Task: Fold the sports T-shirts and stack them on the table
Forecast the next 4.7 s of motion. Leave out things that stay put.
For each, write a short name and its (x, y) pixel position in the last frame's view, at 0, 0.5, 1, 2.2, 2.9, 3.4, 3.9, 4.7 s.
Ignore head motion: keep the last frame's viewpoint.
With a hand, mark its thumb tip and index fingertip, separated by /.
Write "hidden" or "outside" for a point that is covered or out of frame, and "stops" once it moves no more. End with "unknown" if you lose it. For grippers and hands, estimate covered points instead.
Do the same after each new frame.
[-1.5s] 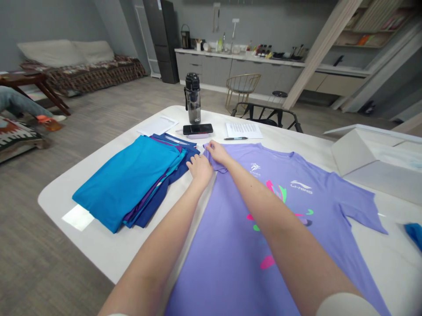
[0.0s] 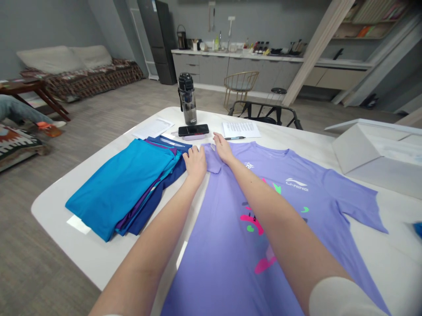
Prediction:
left hand: (202, 154)/(204, 150) (234, 159)/(226, 153) (239, 149)/(233, 143) (272, 170)/(270, 161) (271, 219)/(264, 197) (271, 262)/(267, 228) (267, 199)/(259, 182) (261, 158)/(251, 148)
right hand: (216, 136)/(212, 133) (277, 156)/(280, 154) (303, 166)/(307, 161) (275, 167)/(276, 159) (285, 220)/(290, 203) (294, 261)/(298, 233) (286, 208)/(289, 193) (288, 163)/(295, 158)

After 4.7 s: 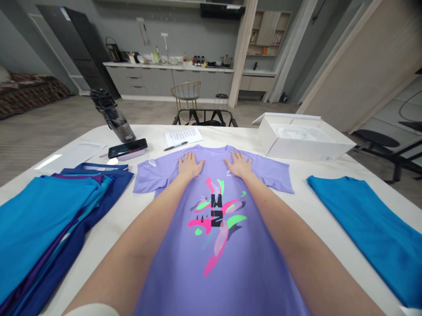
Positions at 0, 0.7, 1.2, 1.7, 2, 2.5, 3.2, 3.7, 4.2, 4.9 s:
lavender sports T-shirt: (215, 219) (216, 220) (218, 218) (213, 219) (209, 219) (209, 219) (208, 216) (207, 228) (206, 235) (202, 275)
left hand: (203, 160)/(195, 153) (245, 149)/(246, 146) (246, 150)/(247, 150) (213, 143)/(219, 153) (210, 166)/(205, 168) (201, 152)/(199, 154) (210, 183)/(216, 172) (228, 206)/(233, 205) (245, 238)/(248, 235) (236, 283)/(248, 279)
right hand: (225, 159)/(232, 152) (281, 162)/(280, 162) (279, 160)/(280, 161) (216, 141)/(214, 144) (227, 155)/(222, 150) (230, 143)/(229, 144) (225, 173)/(226, 165) (241, 224)/(241, 221) (264, 280)/(268, 277) outside

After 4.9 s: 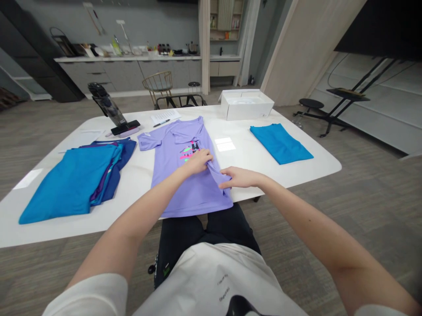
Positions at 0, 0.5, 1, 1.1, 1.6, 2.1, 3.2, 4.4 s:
left hand: (206, 165)/(211, 164) (195, 187)/(201, 187) (204, 193)/(201, 193) (201, 193)/(200, 192) (198, 197)/(198, 196) (204, 193)/(204, 189) (177, 129)/(176, 129) (179, 133)/(177, 130)
right hand: (219, 189)/(223, 186) (214, 188)/(215, 186) (197, 156)/(201, 154) (197, 153)/(202, 151) (188, 149)/(190, 152) (198, 154)/(203, 150) (203, 120)/(202, 118) (193, 125)/(197, 120)

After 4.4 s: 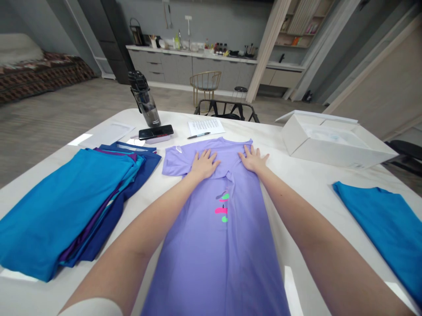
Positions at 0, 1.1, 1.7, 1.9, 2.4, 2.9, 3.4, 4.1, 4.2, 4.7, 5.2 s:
lavender sports T-shirt: (221, 207) (219, 207) (226, 206) (226, 205) (231, 207) (233, 208) (235, 215) (236, 231) (238, 234) (241, 238) (244, 247)
left hand: (219, 161)/(216, 153) (224, 126)/(220, 136) (218, 148)/(220, 145) (216, 147)/(216, 144) (220, 137)/(219, 137) (225, 170)/(222, 168) (214, 207)/(211, 203) (206, 255)/(201, 242) (202, 263)/(199, 252) outside/(203, 295) outside
right hand: (240, 152)/(245, 145) (217, 135)/(216, 136) (232, 155)/(233, 152) (234, 155)/(233, 148) (252, 150)/(249, 141) (235, 168)/(230, 165) (221, 187)/(217, 187) (225, 220)/(221, 217) (231, 220)/(226, 216) (229, 261)/(219, 254) outside/(222, 305)

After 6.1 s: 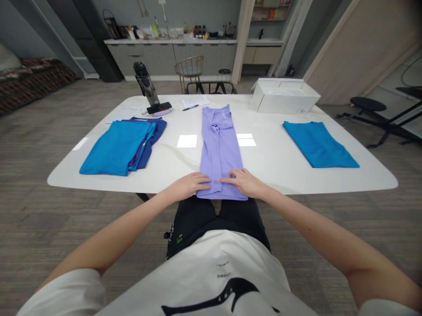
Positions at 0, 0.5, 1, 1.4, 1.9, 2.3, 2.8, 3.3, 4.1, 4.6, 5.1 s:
lavender sports T-shirt: (220, 147) (220, 144) (221, 135) (220, 128) (220, 124) (219, 127) (219, 124) stops
left hand: (197, 188)/(213, 189) (199, 184)/(207, 188) (207, 153)/(209, 155) (211, 127)/(208, 130) (208, 116)/(207, 117) (211, 122)/(209, 123) (209, 112)/(208, 113) unknown
right hand: (235, 183)/(220, 182) (250, 179)/(241, 181) (244, 156)/(242, 158) (234, 130)/(238, 135) (234, 118)/(234, 122) (230, 126)/(233, 129) (230, 116)/(230, 117) (229, 108)/(229, 109) (219, 111)/(220, 109) (221, 112)/(220, 109) (220, 119)/(224, 115)

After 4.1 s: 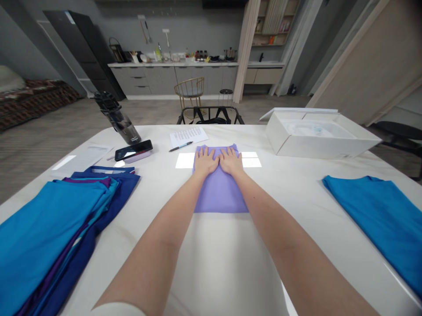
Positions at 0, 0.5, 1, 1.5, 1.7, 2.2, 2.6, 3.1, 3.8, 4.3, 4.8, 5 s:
lavender sports T-shirt: (219, 177) (219, 177) (219, 177) (219, 177) (219, 177) (219, 177) (219, 180) (222, 238) (223, 233) (227, 231) (358, 249) outside
left hand: (219, 156)/(215, 149) (215, 163)/(220, 156) (215, 173)/(211, 164) (217, 187)/(219, 178) (217, 192)/(213, 179) (212, 219)/(213, 201) (190, 219)/(198, 211) (175, 312)/(193, 306) (198, 205)/(190, 196) (205, 196)/(206, 195) unknown
right hand: (221, 155)/(222, 149) (224, 160)/(221, 152) (222, 172)/(227, 162) (220, 186)/(219, 175) (223, 192)/(226, 178) (229, 217)/(227, 200) (249, 220)/(246, 213) outside (244, 210)/(252, 208) (259, 211)/(256, 201) outside unknown

